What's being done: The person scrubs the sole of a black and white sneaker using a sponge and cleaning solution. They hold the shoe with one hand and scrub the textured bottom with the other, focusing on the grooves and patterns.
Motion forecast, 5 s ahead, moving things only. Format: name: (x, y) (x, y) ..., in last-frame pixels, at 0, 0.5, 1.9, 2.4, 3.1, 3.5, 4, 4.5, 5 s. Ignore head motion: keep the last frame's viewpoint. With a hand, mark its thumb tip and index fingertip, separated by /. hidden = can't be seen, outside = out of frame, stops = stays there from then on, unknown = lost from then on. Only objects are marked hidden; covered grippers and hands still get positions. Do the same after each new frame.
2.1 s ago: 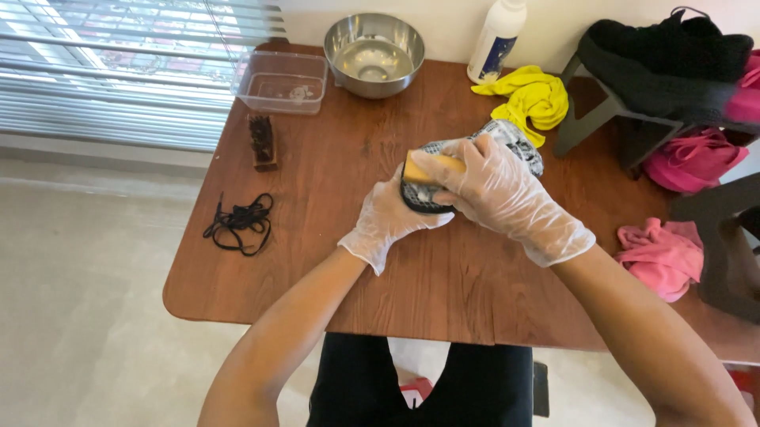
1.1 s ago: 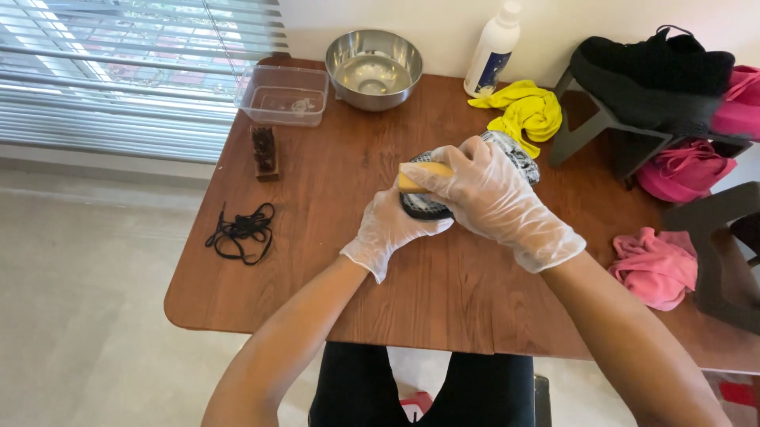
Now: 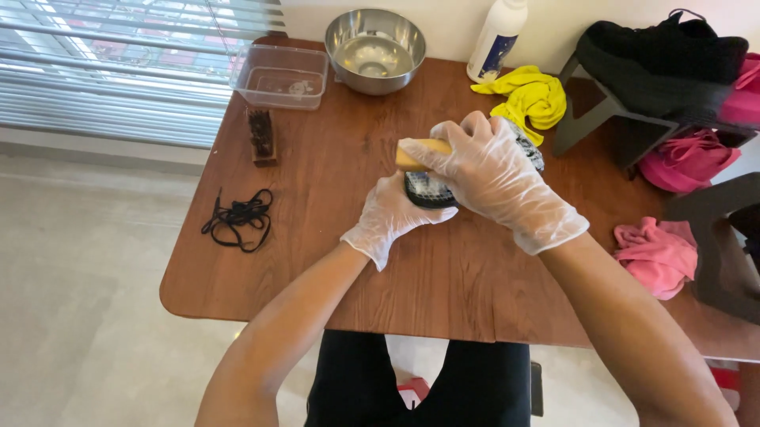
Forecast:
wooden scrub brush with blue bristles: (427, 155) (425, 163) (403, 164) (456, 166) (445, 155) (414, 177) (428, 197) (449, 201) (437, 170)
left hand: (447, 219)/(425, 187) (452, 220)/(425, 185) (441, 192)/(428, 172) (451, 211)/(417, 162) (451, 218)/(421, 172) (452, 218)/(428, 179) (460, 224)/(424, 180) (451, 226)/(424, 177) (456, 220)/(423, 177)
right hand: (430, 176)/(415, 155) (427, 181)/(427, 170) (412, 184)/(413, 177) (458, 181)/(443, 153) (447, 176)/(432, 156) (422, 194)/(403, 174) (435, 215)/(424, 200) (450, 218)/(439, 203) (442, 191)/(429, 171)

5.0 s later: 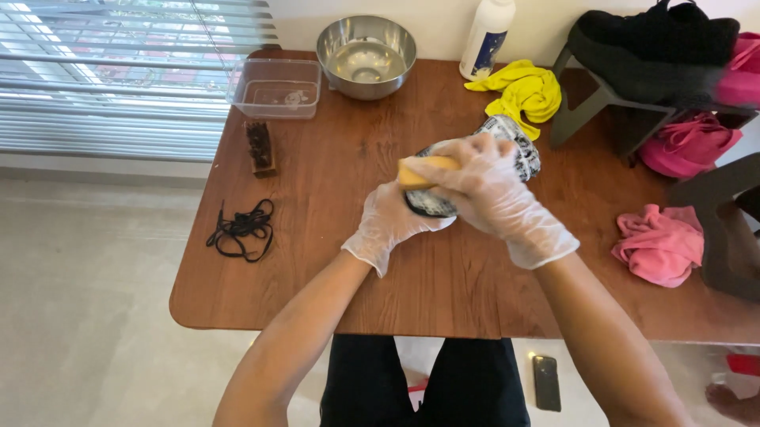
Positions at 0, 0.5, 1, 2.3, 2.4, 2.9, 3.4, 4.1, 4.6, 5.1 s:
black sneaker with soapy sole: (471, 166) (461, 169) (451, 159) (464, 160) (467, 161) (466, 159) (465, 158) (466, 162) (471, 163) (481, 164)
wooden scrub brush with blue bristles: (430, 172) (447, 166) (458, 151) (496, 170) (471, 195) (492, 176) (508, 163) (494, 167) (487, 172) (458, 188)
left hand: (451, 221)/(418, 179) (450, 218)/(415, 176) (437, 209)/(406, 163) (451, 218)/(414, 169) (448, 224)/(414, 172) (455, 211)/(414, 165) (460, 209)/(414, 162) (453, 217)/(415, 171) (450, 224)/(418, 171) (447, 229)/(426, 173)
right hand: (437, 192)/(423, 174) (454, 187)/(440, 170) (459, 176)/(445, 149) (477, 187)/(488, 145) (457, 208)/(465, 164) (467, 191)/(486, 151) (479, 177)/(503, 140) (471, 183)/(498, 144) (463, 189)/(492, 147) (427, 216)/(450, 168)

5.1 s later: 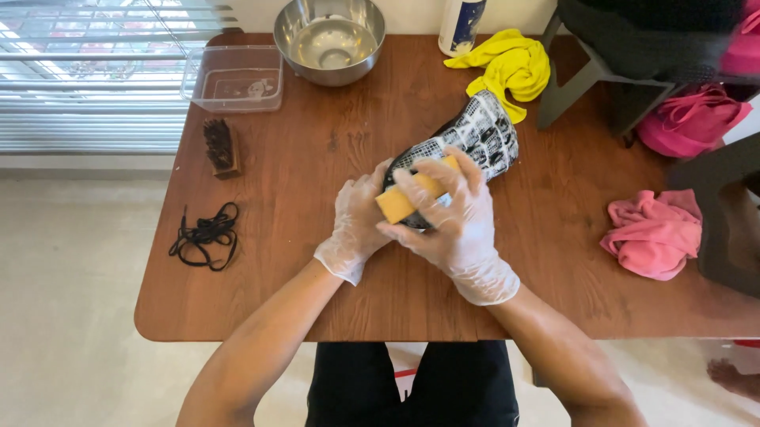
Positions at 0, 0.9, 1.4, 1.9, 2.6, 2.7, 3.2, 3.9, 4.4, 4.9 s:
black sneaker with soapy sole: (452, 154) (439, 159) (424, 154) (419, 152) (426, 155) (427, 154) (428, 158) (417, 155) (406, 158) (404, 153)
wooden scrub brush with blue bristles: (417, 190) (445, 167) (475, 146) (497, 139) (442, 164) (443, 162) (474, 144) (519, 128) (458, 156) (487, 143)
left hand: (418, 227)/(394, 167) (421, 230)/(388, 165) (404, 221)/(373, 165) (397, 219)/(368, 163) (371, 140)/(381, 155) (372, 136)/(388, 151) (415, 192)/(385, 152) (398, 207)/(368, 141) (381, 220)/(358, 151) (383, 216)/(354, 156)
right hand: (387, 220)/(405, 169) (410, 189)/(440, 144) (443, 164)/(467, 128) (473, 150)/(497, 123) (413, 188)/(450, 147) (416, 181)/(453, 143) (442, 160)/(473, 126) (494, 134)/(520, 118) (433, 173)/(458, 134) (455, 160)/(480, 125)

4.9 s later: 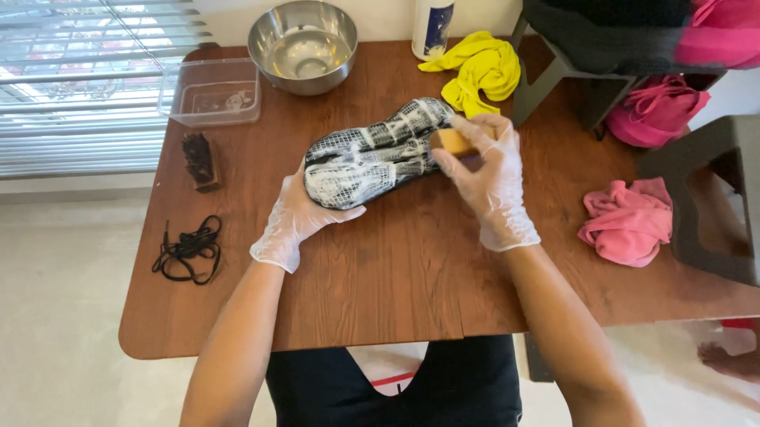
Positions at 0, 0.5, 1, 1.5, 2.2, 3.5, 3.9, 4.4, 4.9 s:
black sneaker with soapy sole: (380, 154) (383, 153) (383, 154) (390, 154) (376, 157) (381, 157) (381, 159) (386, 164) (391, 166)
wooden scrub brush with blue bristles: (461, 140) (479, 130) (432, 157) (420, 163) (457, 145) (487, 139) (489, 137) (496, 131) (461, 141)
left hand: (363, 218)/(331, 160) (361, 216)/(329, 158) (364, 218)/(333, 159) (373, 222)/(341, 158) (357, 220)/(328, 163) (346, 218)/(324, 161) (345, 220)/(326, 160) (357, 227)/(336, 166) (363, 230)/(341, 167)
right hand: (431, 158)/(452, 123) (459, 141)/(476, 115) (407, 176)/(426, 136) (394, 185)/(414, 138) (432, 162)/(452, 128) (467, 148)/(483, 131) (468, 146)/(485, 128) (480, 133)/(508, 118) (435, 156)/(464, 132)

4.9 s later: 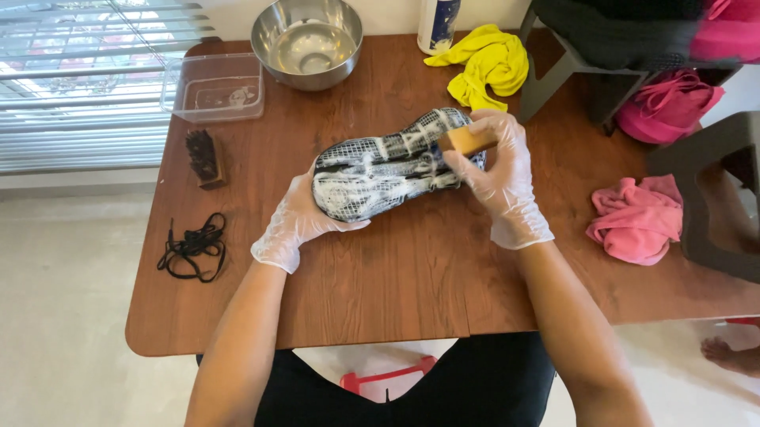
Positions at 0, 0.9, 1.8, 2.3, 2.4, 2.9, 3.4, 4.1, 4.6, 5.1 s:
wooden scrub brush with blue bristles: (469, 140) (441, 157) (403, 179) (463, 145) (472, 139) (474, 137) (499, 133) (520, 116) (489, 128) (488, 138)
left hand: (369, 229)/(347, 165) (387, 235)/(364, 165) (382, 240)/(361, 168) (363, 234)/(346, 170) (362, 233)/(345, 169) (362, 237)/(343, 170) (359, 237)/(343, 173) (347, 243)/(340, 175) stops
right hand: (442, 155)/(473, 130) (430, 182)/(441, 135) (405, 193)/(408, 161) (462, 163)/(464, 124) (470, 159)/(469, 122) (476, 158)/(476, 117) (488, 142)/(500, 113) (519, 111)/(526, 95) (495, 131)/(502, 104) (491, 138)/(494, 105)

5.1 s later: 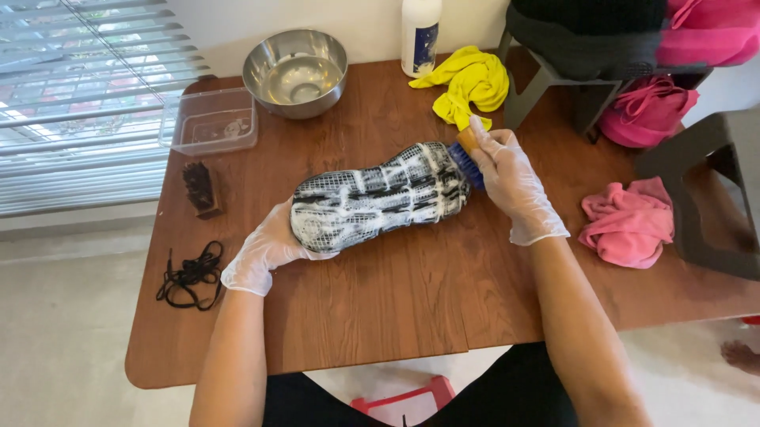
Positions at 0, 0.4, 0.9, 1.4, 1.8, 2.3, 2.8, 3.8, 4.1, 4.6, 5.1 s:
wooden scrub brush with blue bristles: (470, 153) (478, 165) (492, 188) (490, 185) (481, 190) (477, 186) (482, 156) (460, 161) (450, 157) (438, 166) (403, 182)
left hand: (335, 264)/(328, 199) (337, 259)/(324, 197) (342, 253)/(323, 196) (342, 253)/(321, 195) (346, 252)/(325, 194) (349, 256)/(326, 196) (349, 255)/(328, 196) (352, 257)/(332, 195) (357, 257)/(336, 196) (365, 254)/(342, 194) (368, 257)/(345, 192)
right hand: (473, 152)/(473, 121) (476, 159)/(476, 130) (490, 183)/(487, 151) (486, 182)/(486, 147) (479, 192)/(481, 154) (474, 192)/(477, 157) (478, 168)/(486, 132) (460, 177)/(461, 136) (455, 179)/(451, 141) (444, 186)/(438, 147) (414, 198)/(401, 162)

